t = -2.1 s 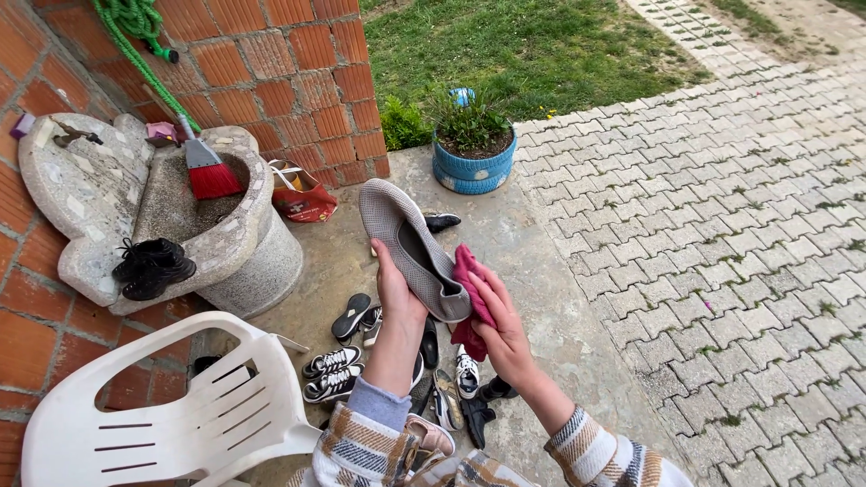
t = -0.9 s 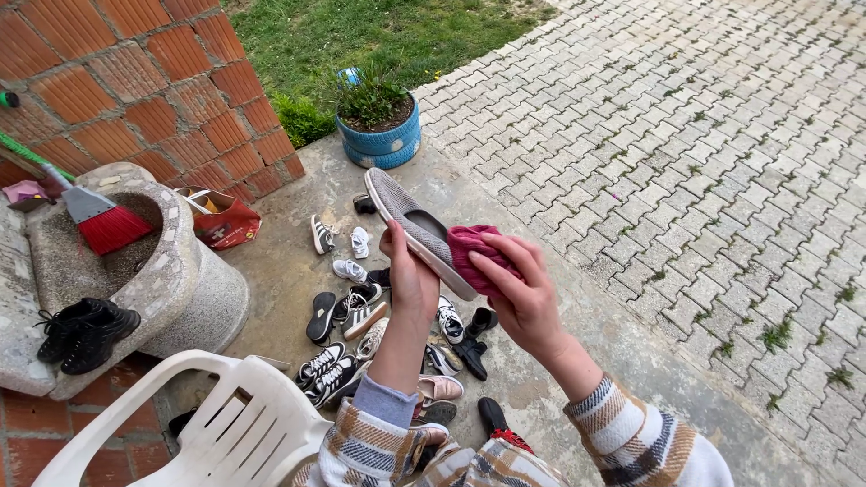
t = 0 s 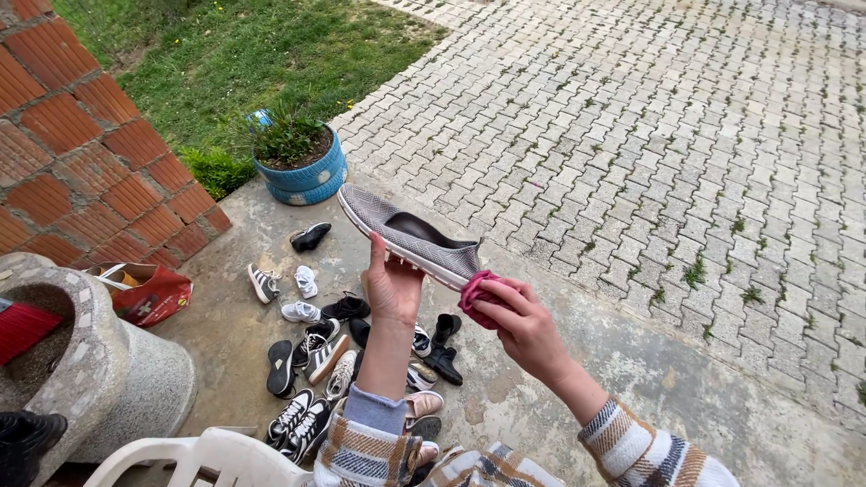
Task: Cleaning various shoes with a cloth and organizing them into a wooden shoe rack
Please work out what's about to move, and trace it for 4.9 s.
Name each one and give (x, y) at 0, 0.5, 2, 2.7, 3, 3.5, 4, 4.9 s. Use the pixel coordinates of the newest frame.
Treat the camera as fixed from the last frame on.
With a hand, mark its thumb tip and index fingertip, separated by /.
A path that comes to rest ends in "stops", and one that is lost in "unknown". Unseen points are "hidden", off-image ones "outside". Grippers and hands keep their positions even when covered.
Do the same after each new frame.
gray knit slip-on shoe: (410, 239) (542, 277) outside outside outside outside outside hidden
magenta cleaning cloth: (479, 298) (586, 219) outside outside outside outside hidden hidden
left hand: (370, 232)/(384, 223) (500, 248)/(538, 246) outside outside outside outside outside unknown
right hand: (499, 311)/(477, 303) (597, 241)/(594, 201) outside outside outside outside unknown

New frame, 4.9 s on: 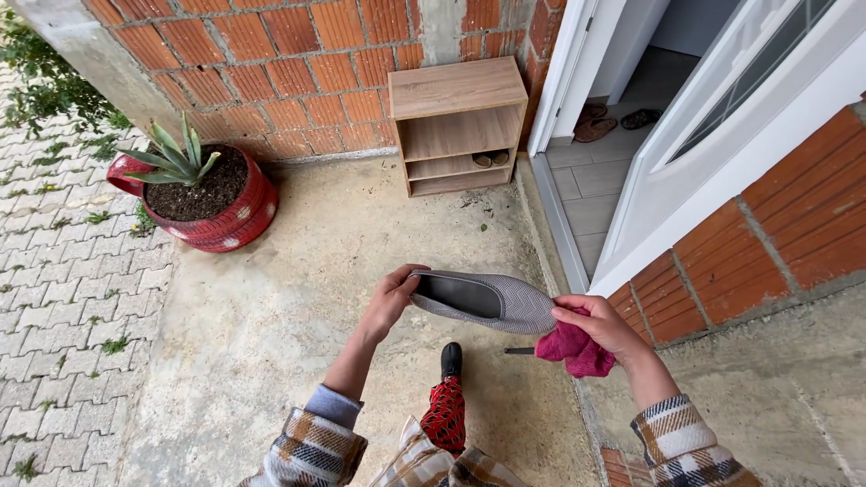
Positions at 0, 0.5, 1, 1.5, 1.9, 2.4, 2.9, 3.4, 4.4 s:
gray knit slip-on shoe: (483, 300) (503, 228) (497, 173) (515, 147) (517, 133) (515, 161) (508, 176) (508, 174) hidden
magenta cleaning cloth: (575, 348) (585, 264) (563, 211) (561, 182) (559, 159) (541, 187) (516, 202) (510, 202) (504, 178)
left hand: (415, 277)/(429, 271) (440, 214)/(451, 211) (457, 157)/(453, 149) (470, 148)/(470, 144) (491, 132)/(493, 133) (494, 144)/(495, 143) (494, 176)/(495, 175) (493, 201)/(494, 198) (492, 201)/(493, 197)
right hand: (551, 313)/(543, 307) (568, 232)/(559, 231) (545, 189)/(540, 187) (547, 165)/(547, 162) (545, 145)/(545, 144) (532, 174)/(534, 175) (516, 191)/(519, 191) (511, 192)/(514, 188) (506, 166)/(510, 163)

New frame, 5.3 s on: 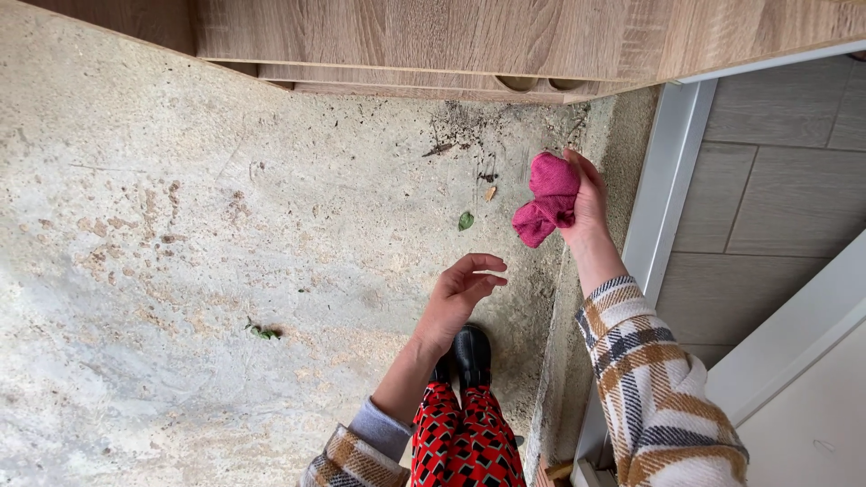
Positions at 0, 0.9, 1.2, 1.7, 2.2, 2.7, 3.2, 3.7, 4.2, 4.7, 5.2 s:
magenta cleaning cloth: (547, 198) (562, 121) (561, 136) (562, 150) (558, 124) (562, 131) (570, 215) (543, 417) outside hidden hidden
left hand: (495, 281)/(501, 263) (493, 254)/(501, 236) (496, 258)/(503, 241) (501, 270)/(507, 259) (499, 271)/(505, 260) (496, 273)/(502, 261) (489, 306)/(496, 288) outside/(425, 483) unknown
right hand: (568, 151)/(567, 150) (590, 70)/(596, 64) (584, 79)/(586, 77) (586, 100)/(581, 104) (581, 79)/(591, 76) (594, 80)/(592, 86) (611, 169)/(583, 188) (575, 437)/(547, 368) outside unknown

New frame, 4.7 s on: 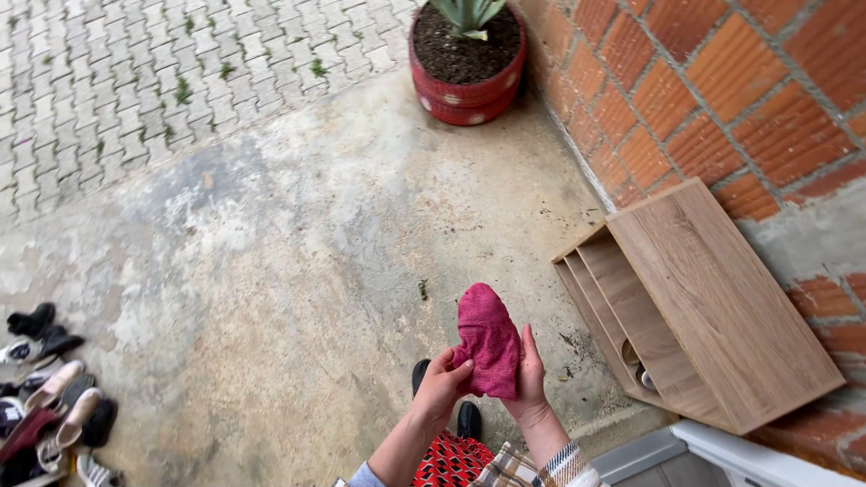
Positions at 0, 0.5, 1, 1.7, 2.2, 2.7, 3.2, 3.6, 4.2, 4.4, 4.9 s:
magenta cleaning cloth: (487, 342) (389, 342) (258, 335) (58, 377) outside outside outside outside outside outside outside
left hand: (474, 365)/(476, 355) (384, 383)/(383, 353) (216, 388)/(218, 373) (29, 448)/(28, 436) outside outside outside outside outside outside outside
right hand: (526, 327)/(484, 321) (405, 316)/(373, 323) (267, 303)/(240, 318) (56, 338)/(31, 362) outside outside outside outside outside outside outside

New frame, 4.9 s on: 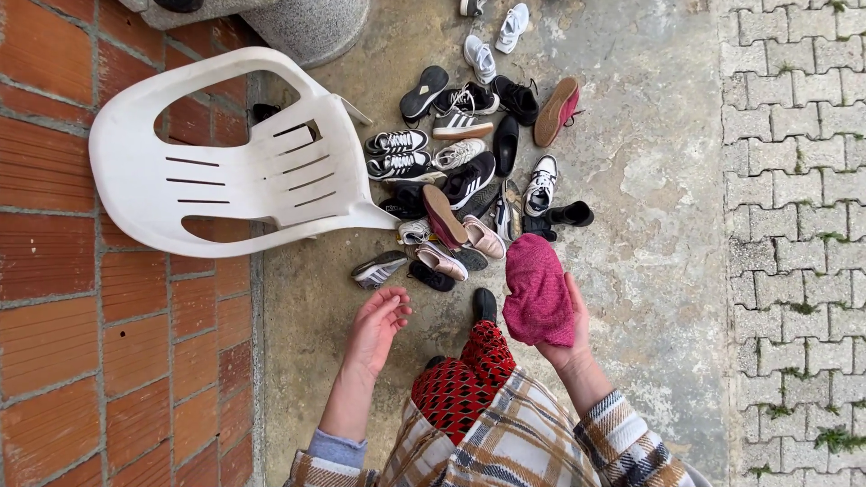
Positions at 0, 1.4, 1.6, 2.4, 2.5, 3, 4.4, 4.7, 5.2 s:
magenta cleaning cloth: (537, 291) (468, 275) (468, 281) (464, 296) (465, 296) (469, 298) (471, 267) (462, 250) (478, 188)
gray knit slip-on shoe: hidden hidden hidden (416, 260) (416, 260) (427, 264) (441, 250) (441, 236) (463, 239)
left hand: (398, 299)/(401, 291) (438, 275)/(440, 262) (439, 270)/(440, 258) (428, 265)/(433, 256) (429, 269)/(432, 263) (427, 273)/(429, 268) (442, 248)/(443, 250) (437, 228)/(443, 227) (471, 217)/(473, 234)
right hand: (567, 274)/(538, 274) (480, 263)/(469, 269) (480, 270)/(469, 274) (475, 286)/(466, 289) (477, 286)/(468, 288) (481, 288)/(472, 289) (486, 255)/(476, 258) (464, 246)/(469, 236) (477, 196)/(485, 176)

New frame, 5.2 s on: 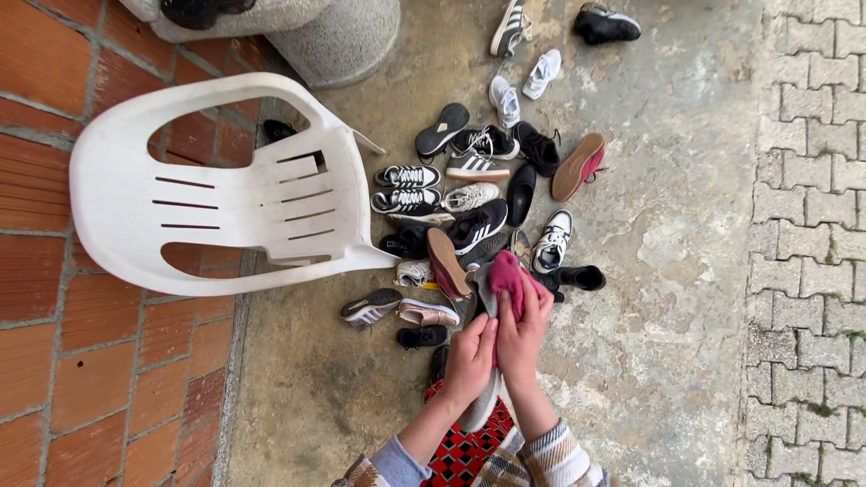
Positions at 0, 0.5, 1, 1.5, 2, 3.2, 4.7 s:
magenta cleaning cloth: (507, 284) (566, 282) (552, 355) (554, 428) outside outside outside
gray knit slip-on shoe: (483, 352) (517, 406) (484, 412) (446, 357) outside outside outside
left hand: (495, 323)/(495, 343) (538, 359)/(522, 386) (492, 357)/(496, 376) (438, 308)/(446, 303) (508, 417)/(567, 385) outside outside
right hand: (505, 294)/(517, 271) (573, 292)/(573, 263) (534, 390)/(546, 345) (598, 467)/(614, 364) outside/(615, 486) outside outside

